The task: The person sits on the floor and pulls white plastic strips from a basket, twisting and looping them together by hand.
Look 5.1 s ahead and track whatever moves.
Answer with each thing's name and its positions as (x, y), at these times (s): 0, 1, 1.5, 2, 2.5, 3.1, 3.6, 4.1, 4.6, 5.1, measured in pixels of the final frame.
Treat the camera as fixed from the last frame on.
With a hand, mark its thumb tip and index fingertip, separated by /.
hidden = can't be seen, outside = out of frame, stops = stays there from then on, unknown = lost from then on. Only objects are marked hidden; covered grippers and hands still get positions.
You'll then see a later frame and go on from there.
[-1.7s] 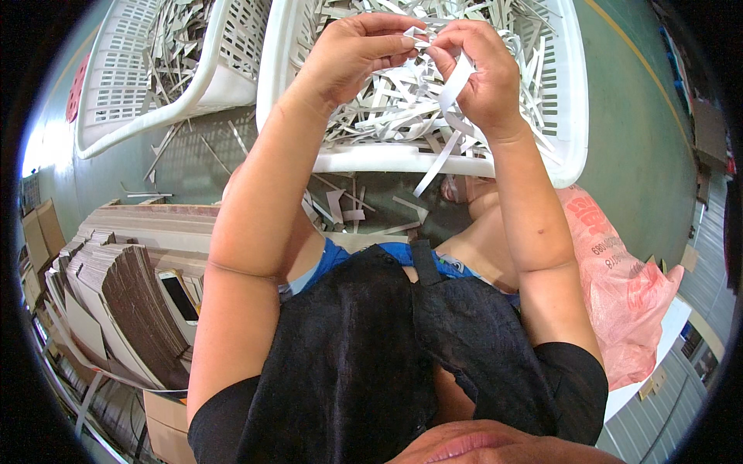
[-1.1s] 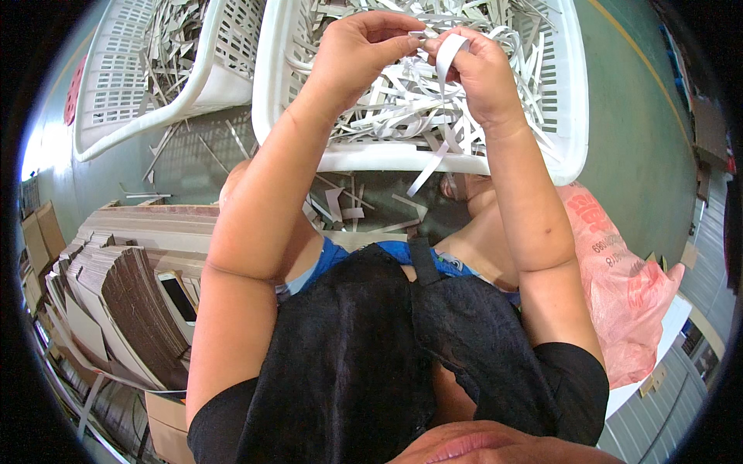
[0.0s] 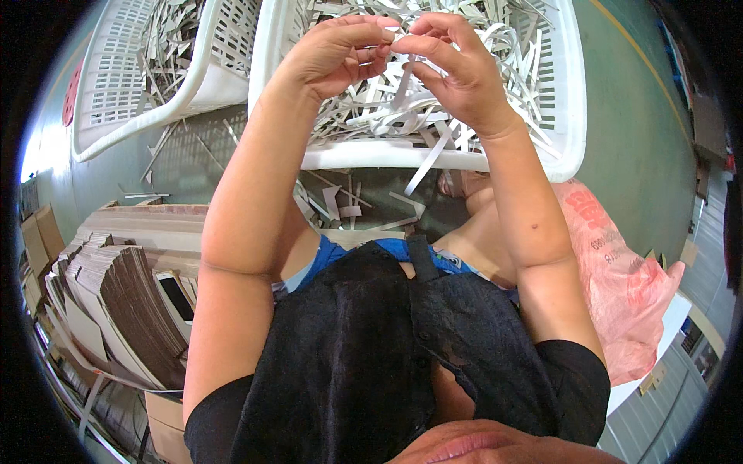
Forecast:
white ribbon-like strip: (405, 72) (439, 53) (439, 75) (440, 51) (440, 33) (426, 51) (424, 62) (433, 101) (421, 59) (469, 59)
left hand: (383, 29)/(393, 27) (406, 42)/(403, 37) (400, 48)/(403, 44) (412, 45)/(410, 33) (386, 20)/(384, 12) (377, 29)/(371, 17) (400, 57)/(406, 39) (421, 96)/(427, 88) (390, 29)/(392, 29) (433, 22)/(429, 24)
right hand: (408, 64)/(397, 44) (425, 42)/(422, 27) (427, 58)/(419, 47) (428, 46)/(430, 43) (477, 25)/(472, 30) (524, 31)/(536, 16) (446, 50)/(441, 44) (440, 41)/(447, 39) (432, 56)/(417, 25) (459, 35)/(463, 33)

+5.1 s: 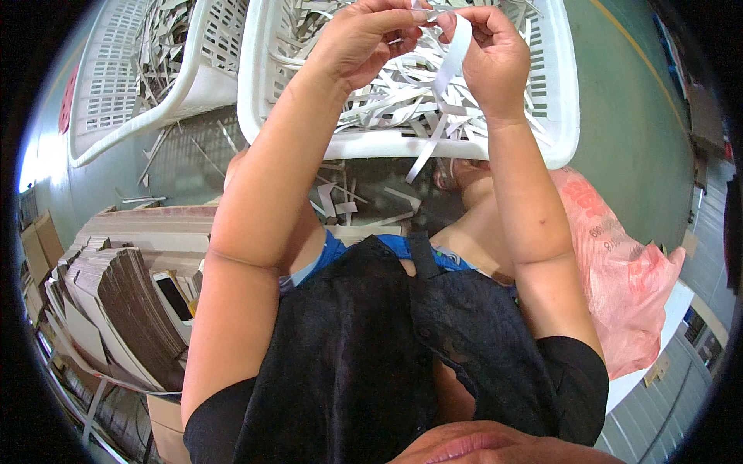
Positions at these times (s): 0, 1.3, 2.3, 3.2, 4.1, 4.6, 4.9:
white ribbon-like strip: (456, 46) (438, 57) (435, 41) (434, 41) (433, 46) (443, 36) (443, 33)
left hand: (418, 11)/(415, 13) (409, 28)/(402, 26) (402, 10)/(397, 8) (408, 14)/(408, 8) (401, 18)/(395, 20) (418, 16)/(413, 9) (422, 18)/(417, 6)
right hand: (445, 22)/(449, 21) (553, 22)/(537, 21) (424, 12)/(429, 5) (426, 14)/(424, 22) (434, 37)/(427, 8) (429, 20)/(434, 15) (437, 14)/(443, 12)

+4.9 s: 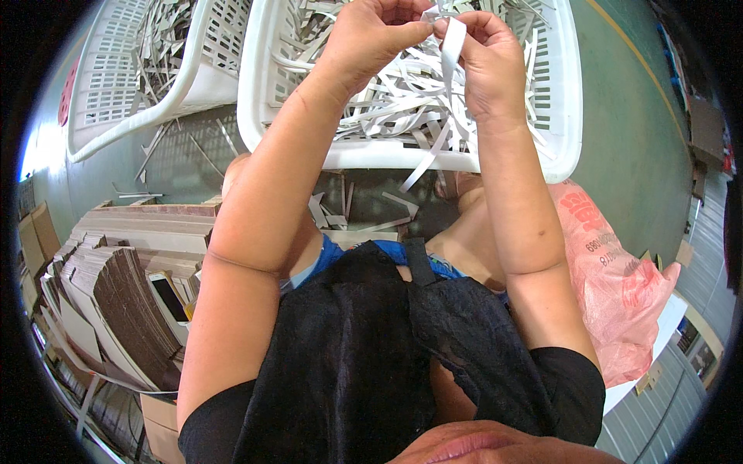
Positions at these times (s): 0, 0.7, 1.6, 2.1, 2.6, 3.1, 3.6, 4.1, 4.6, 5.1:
white ribbon-like strip: (452, 44) (448, 38) (454, 64) (448, 52) (486, 36) (430, 19) (423, 27) (434, 54) (457, 50) (465, 65)
left hand: (431, 27)/(427, 15) (427, 33)/(424, 20) (419, 37)/(413, 25) (428, 32)/(426, 17) (385, 1)/outside (395, 10)/outside (404, 17)/(399, 9) (409, 15)/(403, 6) (427, 27)/(423, 12) (413, 25)/(410, 14)
right hand: (446, 24)/(453, 22) (454, 21)/(451, 31) (457, 47)/(453, 36) (458, 36)/(454, 32) (492, 16)/(484, 20) (604, 51)/(605, 49) (431, 27)/(426, 26) (431, 28)/(429, 20) (441, 24)/(444, 19) (442, 38)/(449, 31)

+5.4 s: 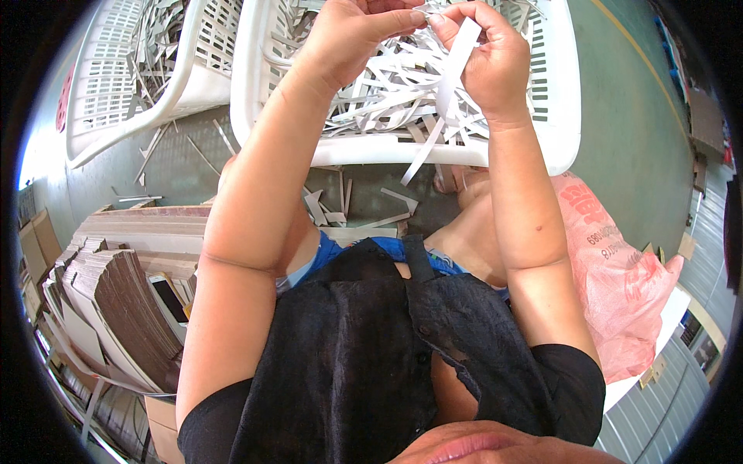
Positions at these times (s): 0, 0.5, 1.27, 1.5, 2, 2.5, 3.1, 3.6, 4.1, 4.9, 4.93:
white ribbon-like strip: (460, 52) (490, 55) (419, 24) (420, 27) (424, 18) (416, 41) (444, 41) (438, 53) (442, 49) (401, 7) (408, 3)
left hand: (416, 14)/(412, 2) (412, 7)/(411, 1) (388, 8)/(390, 4) (404, 14)/(404, 10) (405, 13)/(399, 6) (398, 12)/(393, 4) (413, 13)/(408, 1) (402, 14)/(400, 3) (422, 18)/(421, 2) outside outside
right hand: (437, 21)/(449, 23) (446, 17)/(440, 29) (499, 18)/(504, 11) (425, 37)/(437, 27) (418, 31)/(422, 26) (431, 26)/(423, 17) (434, 15)/(436, 6) (434, 27)/(430, 14) (438, 22)/(446, 25) (607, 42)/(595, 37) (607, 39)/(598, 32)

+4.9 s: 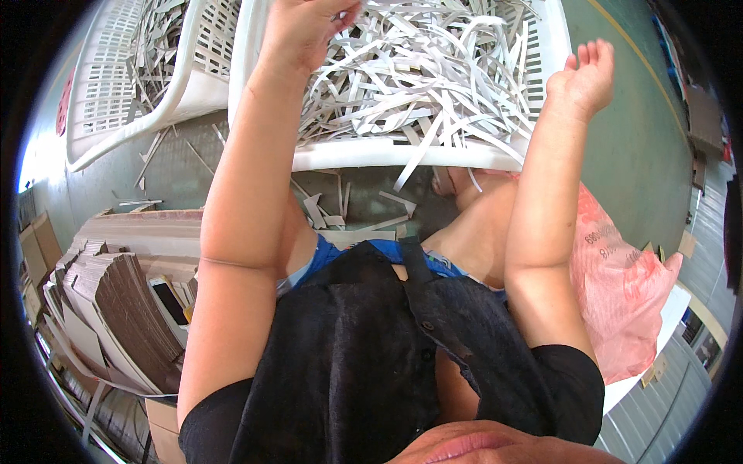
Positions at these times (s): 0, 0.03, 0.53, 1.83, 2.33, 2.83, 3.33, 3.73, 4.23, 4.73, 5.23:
white ribbon-like strip: (389, 12) (395, 8) (426, 34) (405, 52) (420, 40) (428, 57) (415, 46) (440, 54) (438, 7) (393, 26) (396, 13)
left hand: outside outside (385, 38)/(386, 26) (382, 19)/(377, 7) (403, 21)/(393, 4) (387, 25)/(384, 12) (394, 12)/outside (399, 15)/(398, 4) outside (358, 9)/outside (379, 12)/(369, 3)
right hand: (595, 37)/(584, 32) (595, 33)/(587, 27) (459, 34)/(457, 27) (411, 37)/(403, 30) (424, 17)/(425, 20) (413, 34)/(412, 18) (419, 24)/(425, 22) (416, 19)/(419, 30) (513, 16)/(511, 23) (424, 27)/(430, 19) (401, 24)/outside

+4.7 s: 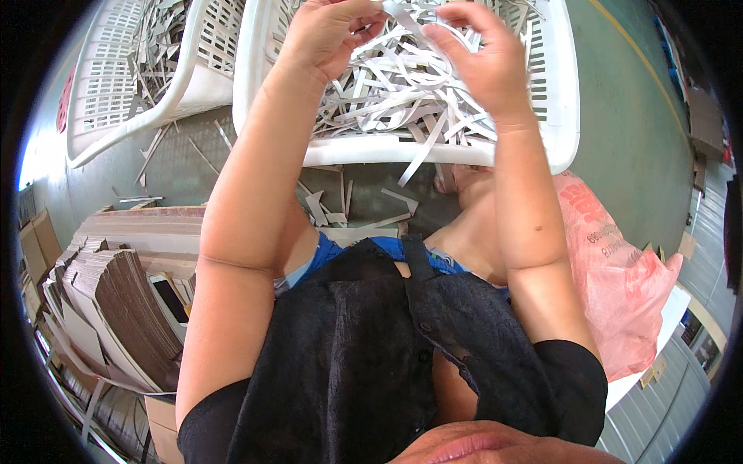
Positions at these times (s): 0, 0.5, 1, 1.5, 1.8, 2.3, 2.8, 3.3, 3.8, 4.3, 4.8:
white ribbon-like strip: (409, 22) (413, 9) (418, 26) (422, 58) (410, 53) (450, 50) (453, 58) (428, 70) (429, 29) (421, 21) (423, 46)
left hand: (374, 4)/outside (395, 7)/outside (395, 14)/(384, 5) (386, 6)/outside (377, 8)/outside (389, 6)/outside (406, 19)/(397, 5) (403, 32)/(402, 15) (416, 28)/(413, 8) (416, 14)/(414, 5) (359, 2)/outside
right hand: (440, 25)/(446, 17) (417, 20)/outside (407, 33)/(427, 27) (404, 34)/(401, 34) (403, 35)/(395, 31) (409, 19)/(413, 18) (420, 17)/(422, 14) (425, 50)/(420, 32) (436, 33)/(444, 34) (441, 12)/(438, 9) (400, 51)/(399, 25)

